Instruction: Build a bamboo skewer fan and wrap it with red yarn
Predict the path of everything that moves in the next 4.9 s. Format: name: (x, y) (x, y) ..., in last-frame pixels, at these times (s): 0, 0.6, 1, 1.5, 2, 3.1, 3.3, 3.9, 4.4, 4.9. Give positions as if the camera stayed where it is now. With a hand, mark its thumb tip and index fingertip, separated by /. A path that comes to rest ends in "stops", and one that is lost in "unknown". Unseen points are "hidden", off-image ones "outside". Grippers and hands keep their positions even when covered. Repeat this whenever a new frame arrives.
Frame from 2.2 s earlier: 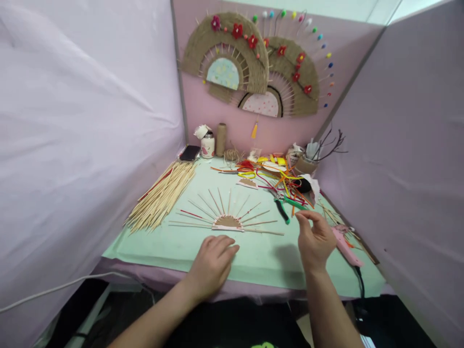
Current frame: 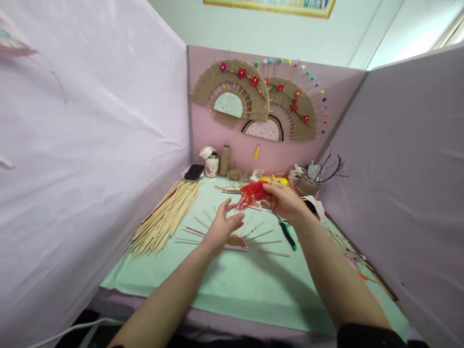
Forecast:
red yarn bundle: (253, 193) (257, 212) (284, 215) (333, 204) (247, 222) (248, 234) (245, 231) (246, 219) stops
left hand: (242, 211)/(233, 200) (230, 213)/(226, 217) (222, 209)/(221, 210) (328, 346)/outside (246, 209)/(253, 222) (250, 222)/(248, 226) (249, 220)/(247, 224) (230, 206)/(234, 208) (228, 203)/(230, 207) (230, 207)/(238, 210)
right hand: (260, 186)/(259, 186) (271, 205)/(271, 208) (290, 200)/(291, 204) (333, 173)/(336, 180) (258, 204)/(257, 208) (259, 218)/(256, 221) (256, 218)/(253, 216) (283, 213)/(283, 207) (289, 212)/(288, 209) (282, 212)/(285, 207)

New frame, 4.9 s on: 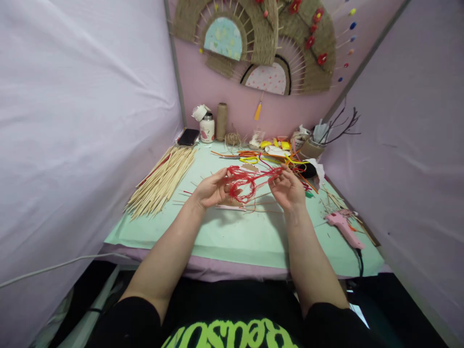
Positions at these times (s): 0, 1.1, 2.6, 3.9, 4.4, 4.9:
red yarn bundle: (241, 182) (252, 169) (281, 192) (317, 223) (343, 224) (337, 225)
left hand: (226, 169)/(235, 170) (203, 160)/(205, 164) (256, 171)/(254, 174) (211, 175)/(212, 178) (179, 169)/(178, 166) (132, 164)/(130, 161)
right hand: (281, 172)/(284, 167) (292, 169)/(294, 164) (323, 170)/(318, 163) (362, 174)/(357, 173) (351, 185)/(345, 181) (320, 211)/(321, 198)

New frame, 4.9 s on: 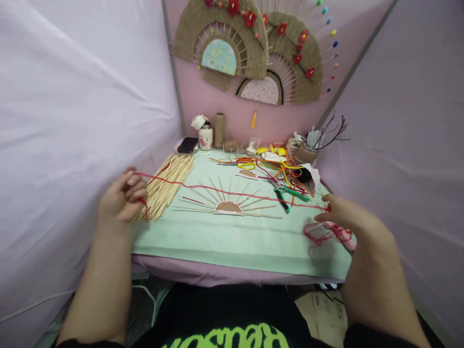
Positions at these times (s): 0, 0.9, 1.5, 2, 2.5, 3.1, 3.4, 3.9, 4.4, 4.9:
red yarn bundle: (328, 227) (252, 199) (250, 211) (242, 200) (224, 194) (217, 195) (208, 197) (227, 205) (230, 211) (233, 210)
left hand: (135, 172)/(133, 169) (216, 222)/(215, 226) (211, 208)/(213, 207) (238, 195)/(239, 202) (210, 173)/(212, 179) (216, 178)/(215, 173) (202, 172)/(202, 170) (228, 190)/(232, 188) (241, 194)/(241, 198) (239, 197)/(242, 204)
right hand: (315, 215)/(316, 202) (263, 184)/(262, 193) (258, 187)/(259, 198) (256, 177)/(256, 188) (233, 198)/(232, 207) (220, 225)/(222, 231) (233, 227)/(233, 232) (236, 205)/(243, 215) (237, 205)/(238, 212) (243, 208)/(243, 204)

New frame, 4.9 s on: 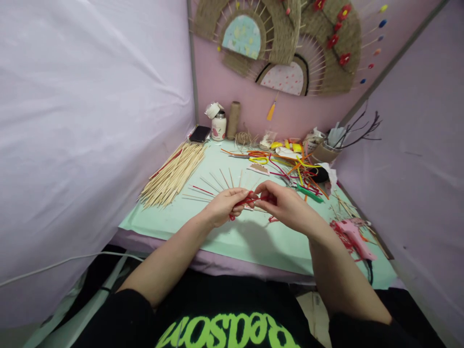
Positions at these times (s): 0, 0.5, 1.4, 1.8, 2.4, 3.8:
red yarn bundle: (245, 203) (246, 204) (248, 201) (247, 189) (247, 195) (228, 188)
left hand: (253, 190)/(255, 198) (252, 190)/(253, 205) (254, 196)/(253, 207) (249, 186)/(251, 192) (248, 183)/(248, 192) (226, 167)/(230, 171)
right hand: (256, 202)/(256, 198) (253, 197)/(251, 201) (258, 202)/(256, 200) (255, 189)/(253, 192) (251, 188)/(249, 188) (248, 210)/(241, 215)

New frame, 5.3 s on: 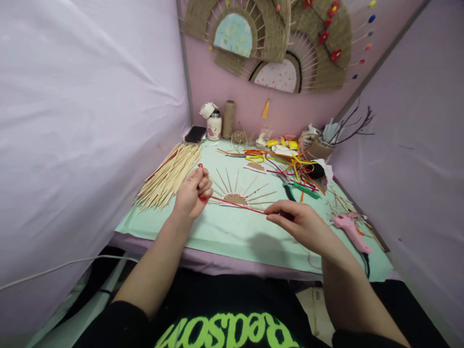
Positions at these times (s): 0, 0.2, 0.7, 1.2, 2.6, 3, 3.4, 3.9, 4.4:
red yarn bundle: (204, 194) (216, 192) (248, 213) (247, 213) (245, 197) (245, 198) (247, 199) (248, 201) (250, 203)
left hand: (205, 164)/(207, 174) (219, 169)/(220, 178) (259, 194)/(257, 204) (261, 195)/(258, 207) (251, 195)/(253, 203) (249, 197)/(254, 202) (250, 199)/(255, 205) (249, 199)/(254, 205) (253, 201)/(256, 210)
right hand: (267, 215)/(266, 217) (268, 219)/(266, 225) (264, 193)/(262, 196) (268, 190)/(267, 194) (261, 196)/(261, 200) (254, 194)/(258, 191) (250, 197)/(254, 190) (251, 200)/(255, 190) (254, 200)/(253, 201)

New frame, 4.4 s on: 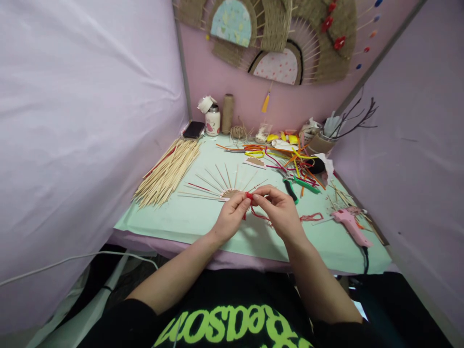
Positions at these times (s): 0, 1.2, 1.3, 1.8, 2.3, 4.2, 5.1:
red yarn bundle: (249, 199) (171, 182) (166, 182) (219, 184) (118, 172) (123, 227) (188, 189)
left hand: (253, 196)/(256, 206) (139, 151)/(146, 156) (130, 151)/(140, 157) (203, 131)/(212, 151) (72, 137)/(84, 144) (86, 172)/(87, 189) (182, 162)/(185, 168)
right hand: (254, 195)/(253, 197) (356, 177)/(353, 178) (367, 173)/(363, 176) (239, 204)/(232, 165) (332, 178)/(329, 181) (324, 148)/(326, 149) (231, 223)/(227, 224)

